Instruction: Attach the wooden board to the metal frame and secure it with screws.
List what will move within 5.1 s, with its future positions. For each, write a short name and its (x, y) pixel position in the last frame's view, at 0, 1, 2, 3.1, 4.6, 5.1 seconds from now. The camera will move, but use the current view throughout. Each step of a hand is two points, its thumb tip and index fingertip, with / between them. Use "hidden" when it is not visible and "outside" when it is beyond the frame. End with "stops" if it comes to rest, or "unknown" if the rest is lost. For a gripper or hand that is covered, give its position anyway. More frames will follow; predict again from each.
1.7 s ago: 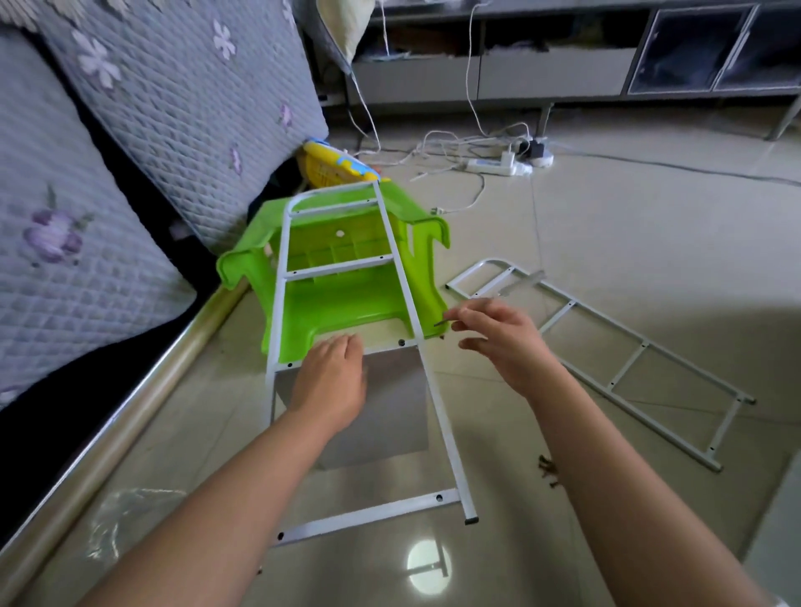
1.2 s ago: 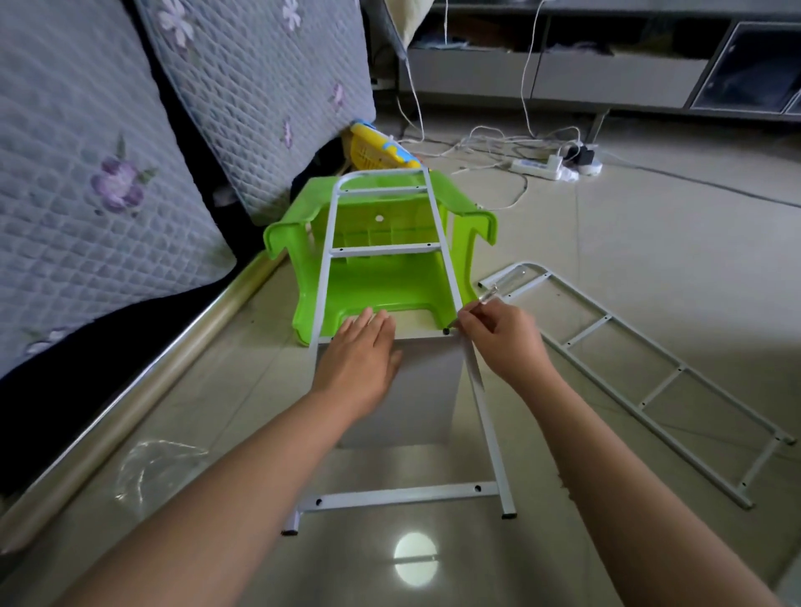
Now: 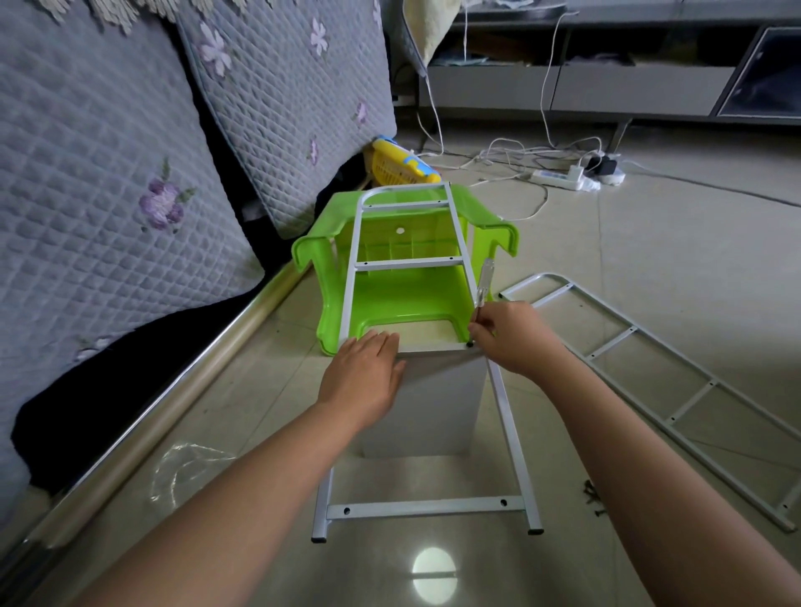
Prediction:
clear-handled screwdriver: (481, 300) (482, 306) (486, 313) (471, 319) (480, 327) (482, 323)
black screw: (469, 344) (467, 344) (471, 352) (469, 354) (469, 362) (469, 361)
left hand: (405, 349)/(397, 322) (402, 352)/(394, 327) (413, 368)/(401, 340) (410, 369)/(398, 339) (398, 363)/(395, 358) (396, 364)/(395, 360)
right hand: (471, 318)/(473, 326) (461, 283)/(464, 288) (460, 292)/(481, 302) (454, 295)/(464, 288) (480, 308)/(481, 302) (489, 306)/(475, 301)

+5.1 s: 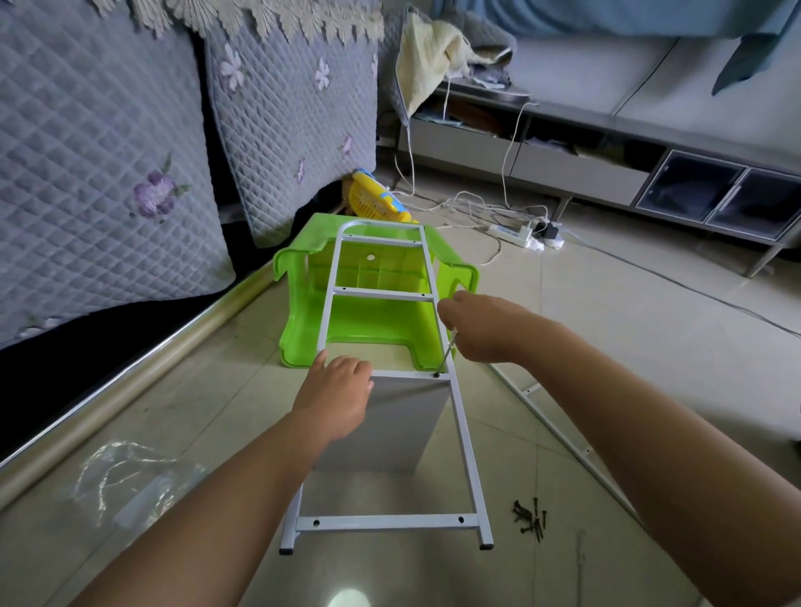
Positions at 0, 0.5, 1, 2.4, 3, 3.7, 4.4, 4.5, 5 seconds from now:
clear-handled screwdriver: (451, 343) (448, 350) (446, 358) (449, 360) (446, 359) (447, 365) (528, 362) (538, 395) (488, 547)
left hand: (368, 373)/(365, 371) (368, 374)/(364, 370) (365, 373)/(366, 370) (364, 371)/(372, 351) (354, 373)/(361, 381) (347, 379)/(357, 391) (420, 383)/(415, 356) (447, 383)/(436, 349) (473, 374)/(460, 348)
right hand: (459, 329)/(447, 323) (448, 329)/(450, 317) (444, 325)/(439, 310) (452, 336)/(468, 345) (439, 324)/(450, 333) (463, 335)/(477, 350) (534, 353)/(533, 371) (545, 383)/(550, 398) (504, 563)/(503, 567)

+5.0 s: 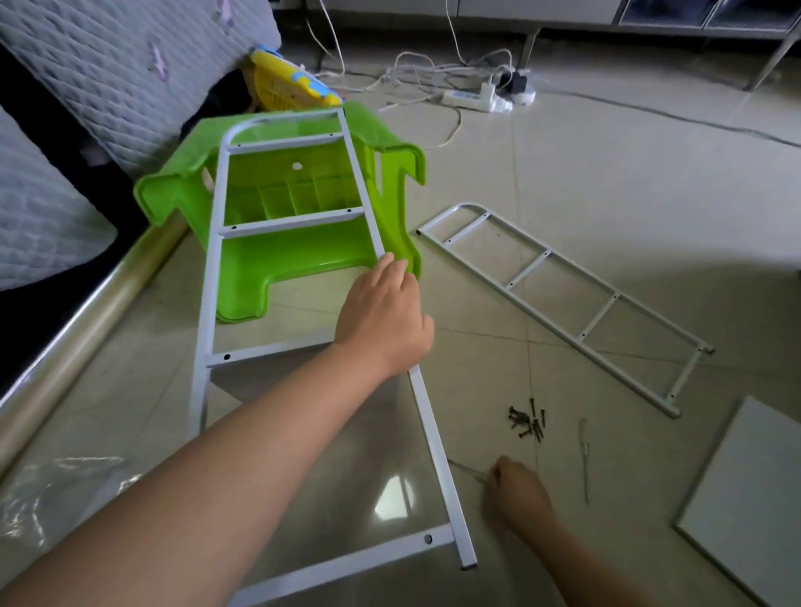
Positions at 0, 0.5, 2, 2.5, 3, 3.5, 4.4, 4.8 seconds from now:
clear-handled screwdriver: (481, 474) (501, 481) (503, 492) stops
black screw: hidden hidden hidden (485, 340) (375, 282) (284, 342) (223, 346) (226, 346)
left hand: (423, 295)/(406, 262) (411, 292)/(399, 243) (410, 290)/(398, 240) (390, 286)/(372, 248) (240, 363)/(249, 342) (248, 347)/(250, 298) (227, 378)/(217, 300) (214, 372)/(213, 299)
right hand: (503, 476)/(501, 484) (510, 477)/(513, 475) (514, 406)/(515, 413) (483, 340)/(492, 346) (389, 280)/(383, 278) (295, 323)/(286, 323) (226, 323)/(229, 328) (225, 332)/(228, 336)

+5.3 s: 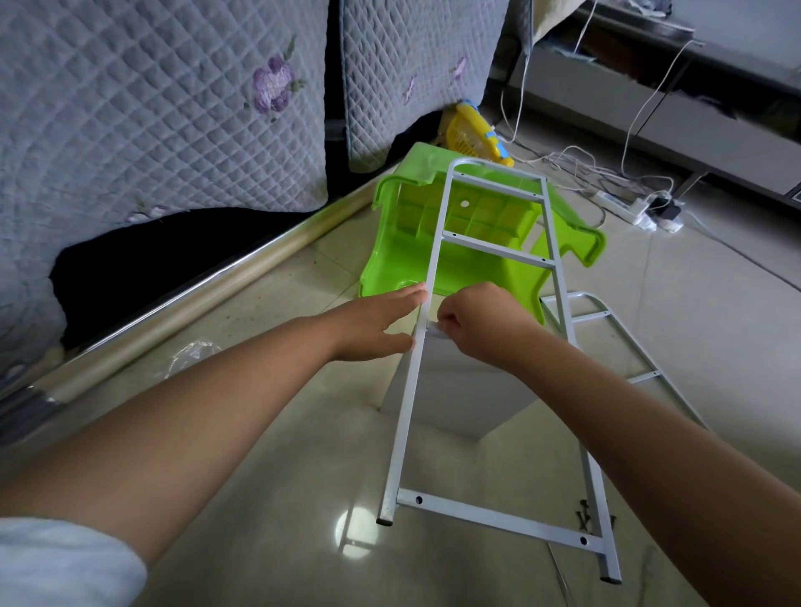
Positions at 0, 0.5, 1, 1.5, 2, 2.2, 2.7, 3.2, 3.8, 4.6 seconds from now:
clear-handled screwdriver: (557, 569) (557, 569) (557, 569) (557, 569) (557, 569) (557, 569) (557, 569) (565, 582) (692, 376) (523, 320)
left hand: (411, 337)/(431, 285) (411, 338)/(429, 286) (413, 337)/(429, 284) (412, 339)/(429, 284) (426, 336)/(444, 267) (468, 349)/(474, 323) (568, 362)/(542, 342) (583, 369)/(581, 335) (562, 364)/(555, 326) (433, 339)/(434, 294)
right hand: (440, 314)/(445, 327) (443, 317)/(442, 326) (446, 318)/(439, 320) (431, 314)/(439, 310) (586, 355)/(558, 338) (598, 365)/(554, 341) (593, 443)/(575, 433) (558, 598)/(554, 582) (679, 376)/(675, 374) (523, 288)/(525, 312)

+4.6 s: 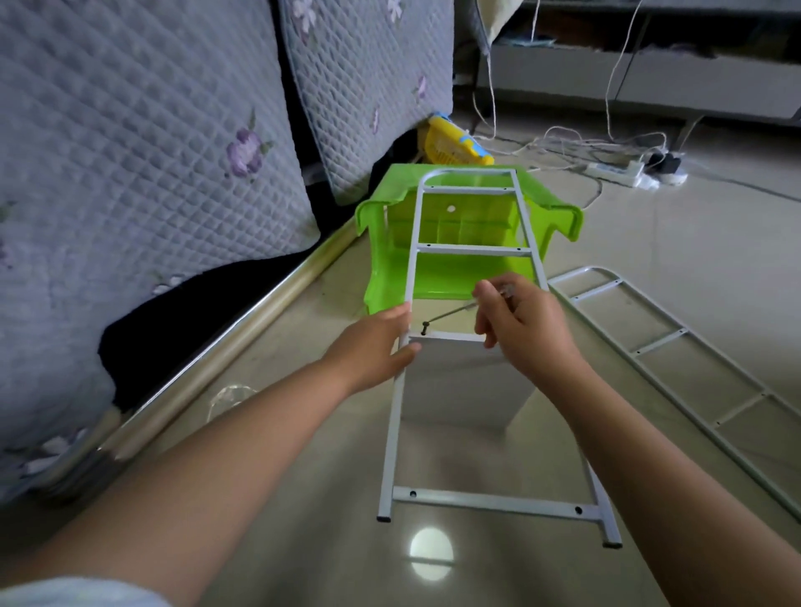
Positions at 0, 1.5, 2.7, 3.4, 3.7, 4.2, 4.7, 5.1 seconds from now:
clear-handled screwdriver: (471, 305) (430, 292) stops
right hand: (474, 277)/(475, 298) (426, 256)/(451, 267) (438, 275)/(436, 265) (439, 277)/(431, 271) (417, 275)/(443, 281) (429, 268)/(458, 269) (432, 276)/(457, 280) (438, 273)/(442, 258)

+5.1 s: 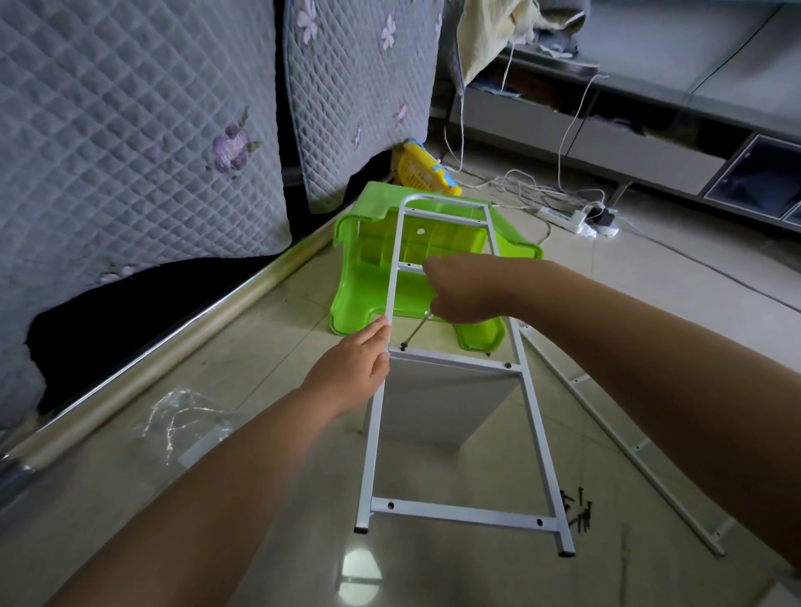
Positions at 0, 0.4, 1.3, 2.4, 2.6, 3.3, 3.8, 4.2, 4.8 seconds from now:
clear-handled screwdriver: (427, 317) (452, 459) outside (519, 371) (518, 367) (435, 305) (426, 309) (424, 307) (416, 303)
left hand: (385, 345)/(392, 315) (387, 345)/(391, 316) (554, 416)/(548, 381) (436, 393)/(449, 379) (394, 357)/(393, 321) (391, 338)/(390, 322) (394, 347)/(386, 329) (392, 348)/(388, 311) (392, 349)/(386, 313)
right hand: (429, 294)/(431, 279) (444, 327)/(456, 338) (512, 584)/(519, 579) (510, 367)/(509, 375) (511, 366)/(513, 384) (437, 293)/(436, 300) (428, 298)/(427, 302) (420, 289)/(429, 281) (423, 289)/(418, 288)

